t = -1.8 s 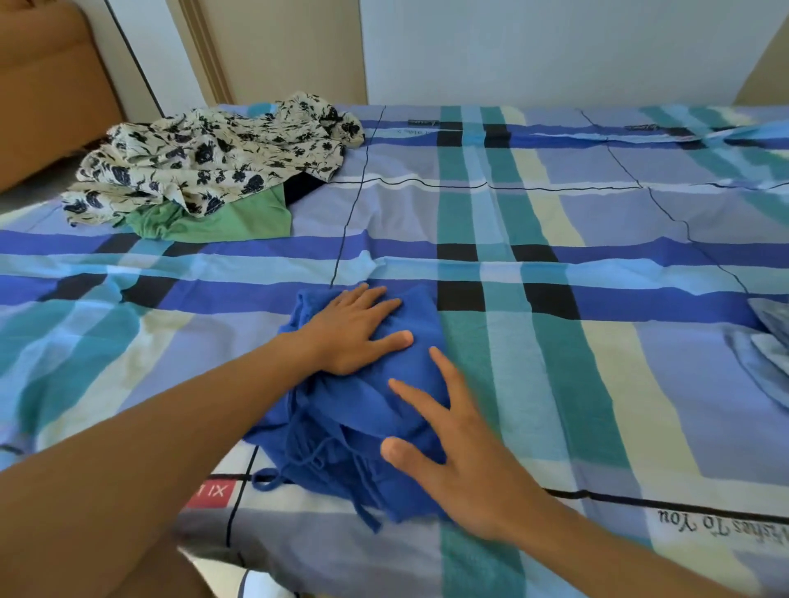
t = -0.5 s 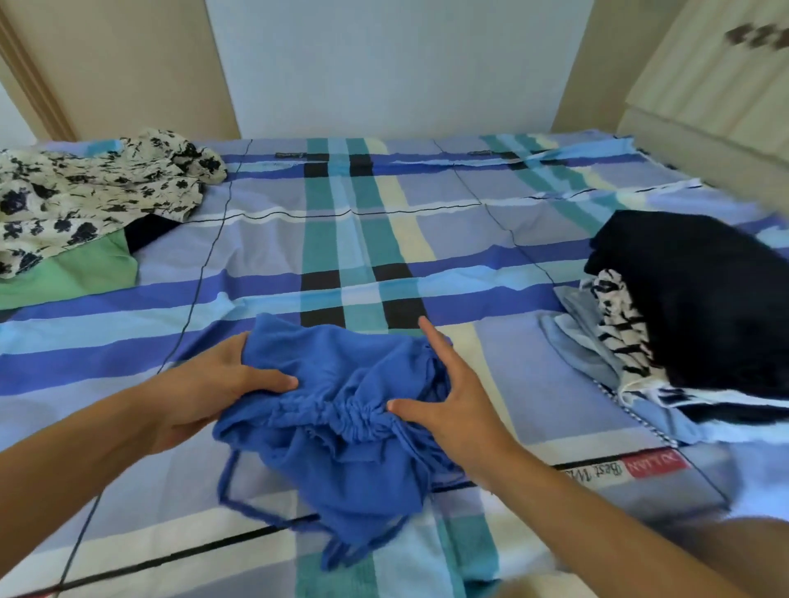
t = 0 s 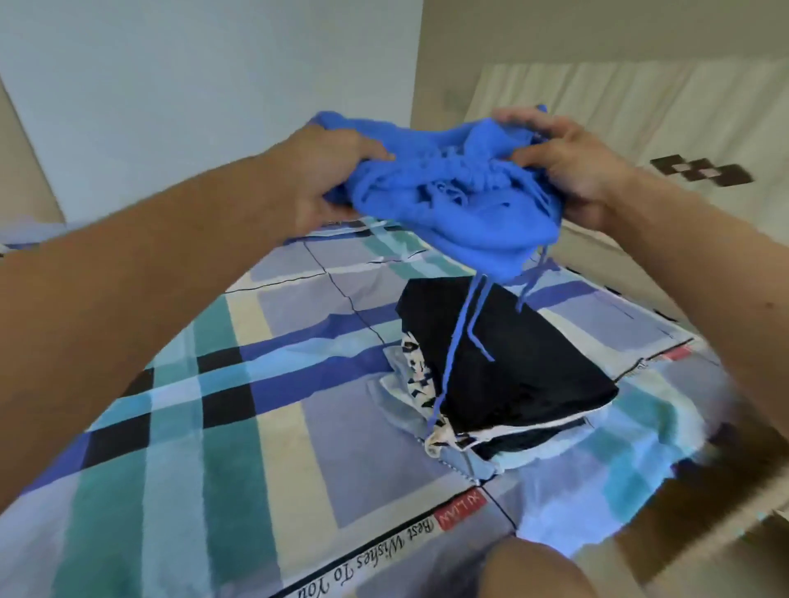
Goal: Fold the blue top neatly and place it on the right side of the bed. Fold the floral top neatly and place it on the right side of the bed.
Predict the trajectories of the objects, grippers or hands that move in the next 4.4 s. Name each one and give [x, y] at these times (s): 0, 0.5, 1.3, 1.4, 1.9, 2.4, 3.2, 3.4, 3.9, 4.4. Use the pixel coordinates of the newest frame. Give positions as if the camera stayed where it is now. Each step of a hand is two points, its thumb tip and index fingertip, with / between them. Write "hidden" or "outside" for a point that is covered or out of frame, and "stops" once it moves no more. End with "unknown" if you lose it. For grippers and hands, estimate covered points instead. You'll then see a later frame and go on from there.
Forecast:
blue drawstring top: [446, 185] [518, 326] [508, 341] [510, 336] [274, 313] stops
left hand: [389, 161]/[386, 157] [478, 331]/[444, 318] [506, 359]/[457, 292] [500, 344]/[454, 287] [247, 352]/[227, 298] outside outside outside outside outside
right hand: [505, 170]/[492, 130] [562, 321]/[537, 297] [489, 308]/[492, 281] [489, 300]/[494, 275] [301, 312]/[302, 256] outside outside outside outside outside

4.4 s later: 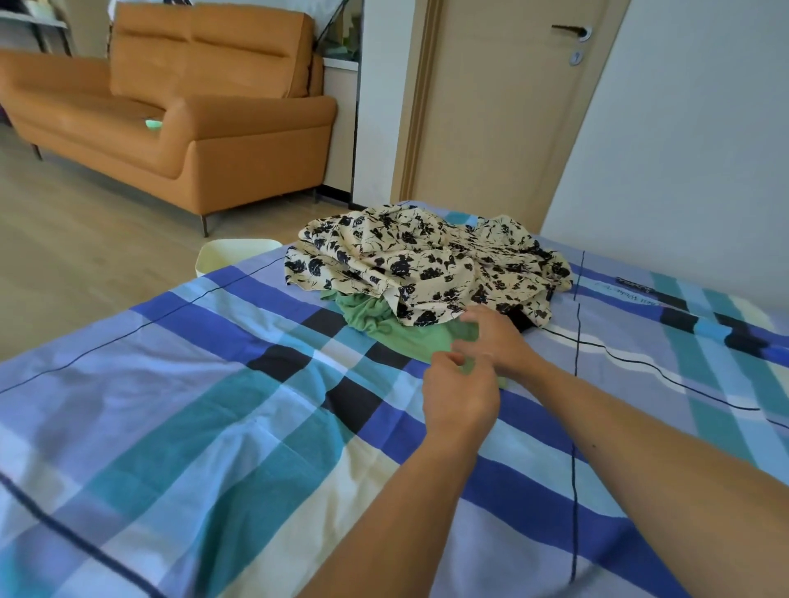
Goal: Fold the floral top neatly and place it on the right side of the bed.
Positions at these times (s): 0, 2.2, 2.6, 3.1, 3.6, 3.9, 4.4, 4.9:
cream and black floral top: [425, 263] outside outside outside outside outside outside outside
right hand: [450, 345]/[459, 319] outside outside outside outside outside outside outside

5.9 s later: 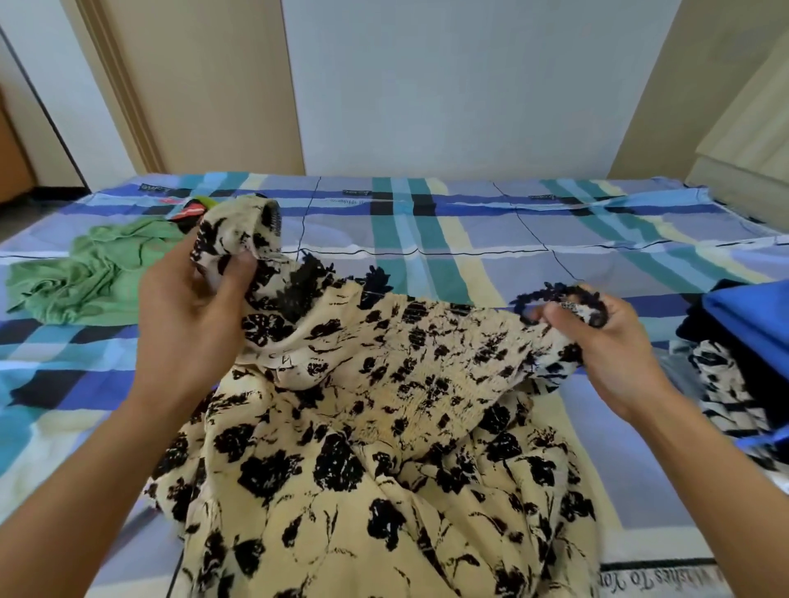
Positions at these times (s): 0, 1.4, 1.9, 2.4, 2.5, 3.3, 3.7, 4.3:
cream and black floral top: [382, 425] [391, 439] [353, 157] outside outside [387, 275] [389, 206] [283, 210]
left hand: [247, 249]/[252, 256] [311, 438]/[307, 404] [190, 36]/[183, 36] unknown
right hand: [548, 304]/[537, 314] [527, 441]/[503, 387] outside/[519, 5] outside outside [464, 234]/[469, 230] [339, 188]/[318, 223] [309, 299]/[243, 137]

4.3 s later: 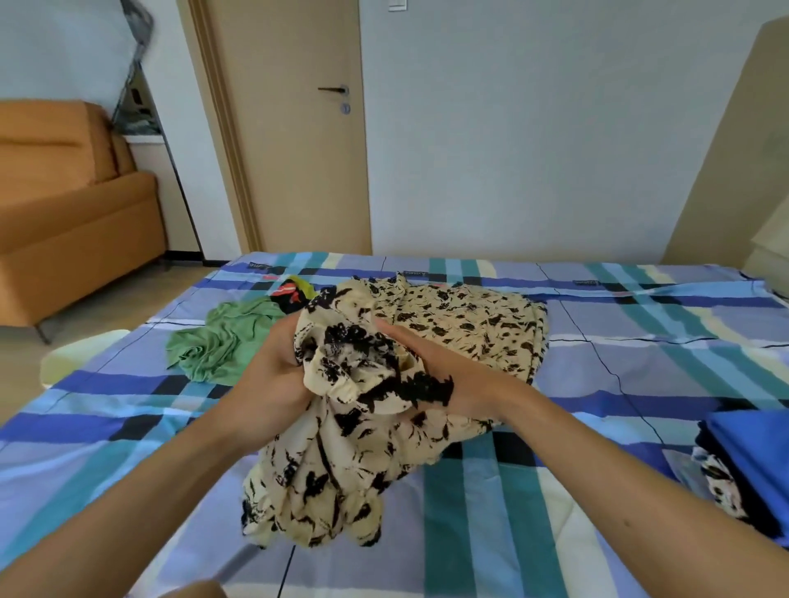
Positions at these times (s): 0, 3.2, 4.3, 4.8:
cream and black floral top: [388, 388] [455, 412] [465, 427] [465, 432]
left hand: [363, 351]/[387, 342] [367, 312]/[381, 299] [390, 552]/[435, 491] [405, 485]/[420, 474]
right hand: [392, 420]/[364, 328] [507, 355]/[504, 335] [517, 561]/[487, 482] [547, 522]/[521, 501]

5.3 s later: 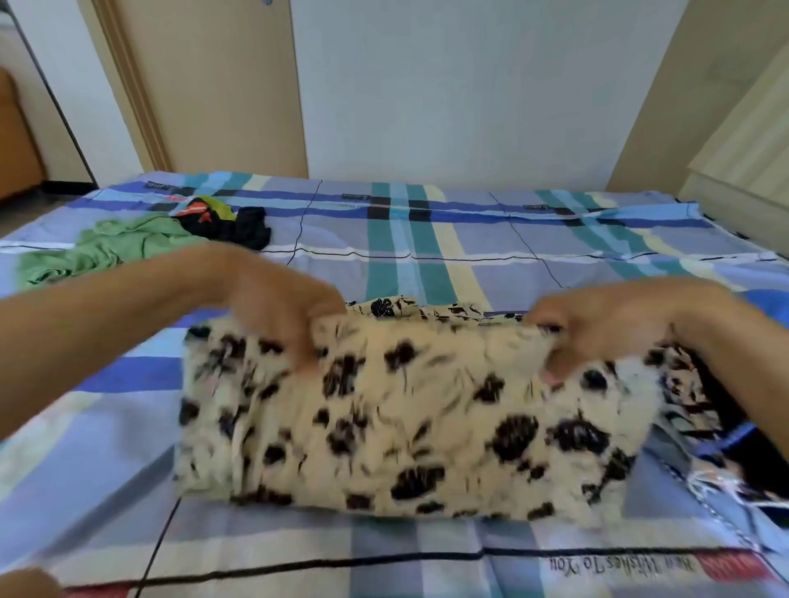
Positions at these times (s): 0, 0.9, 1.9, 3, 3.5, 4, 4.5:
cream and black floral top: [413, 413] [402, 381] [345, 372] [296, 379] [312, 400] [394, 460] [457, 416]
left hand: [53, 220]/[77, 213] [338, 359]/[328, 326] [360, 316]/[402, 348] [324, 368]/[319, 334] [319, 339]/[289, 312] [352, 386]/[318, 383] [409, 378]/[406, 361]
right hand: [545, 385]/[528, 364] [480, 378]/[504, 346] [399, 303]/[416, 282] [304, 401]/[334, 348] [368, 425]/[367, 368] [471, 427]/[491, 391] [536, 377]/[569, 306]

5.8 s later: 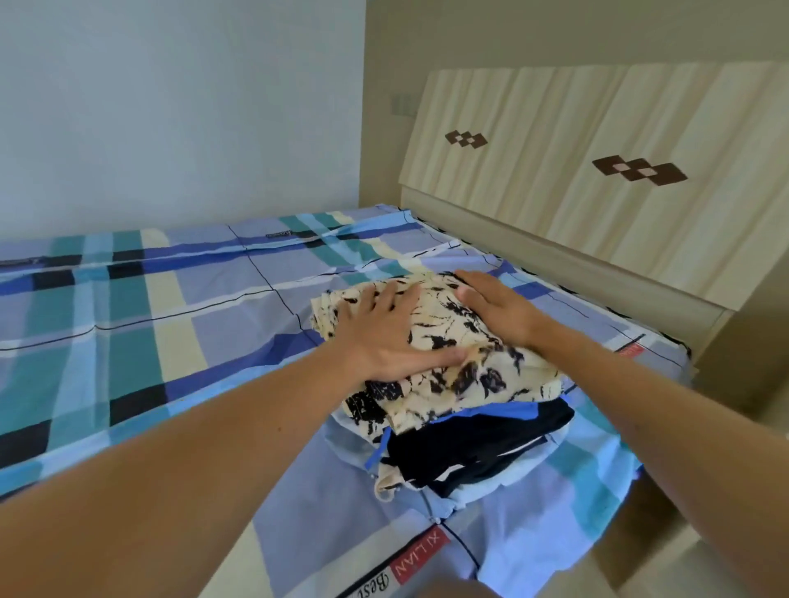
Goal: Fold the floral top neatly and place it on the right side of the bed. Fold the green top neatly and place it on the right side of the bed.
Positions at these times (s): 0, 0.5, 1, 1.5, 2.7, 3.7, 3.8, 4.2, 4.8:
cream and black floral top: [438, 348] [445, 340] [181, 384] stops
left hand: [465, 350]/[417, 280] [467, 313]/[418, 262] [264, 305]/[244, 260] outside outside outside outside outside outside
right hand: [456, 285]/[455, 271] [465, 254]/[467, 243] [311, 277]/[319, 227] outside outside outside outside [110, 430]/[79, 456] outside

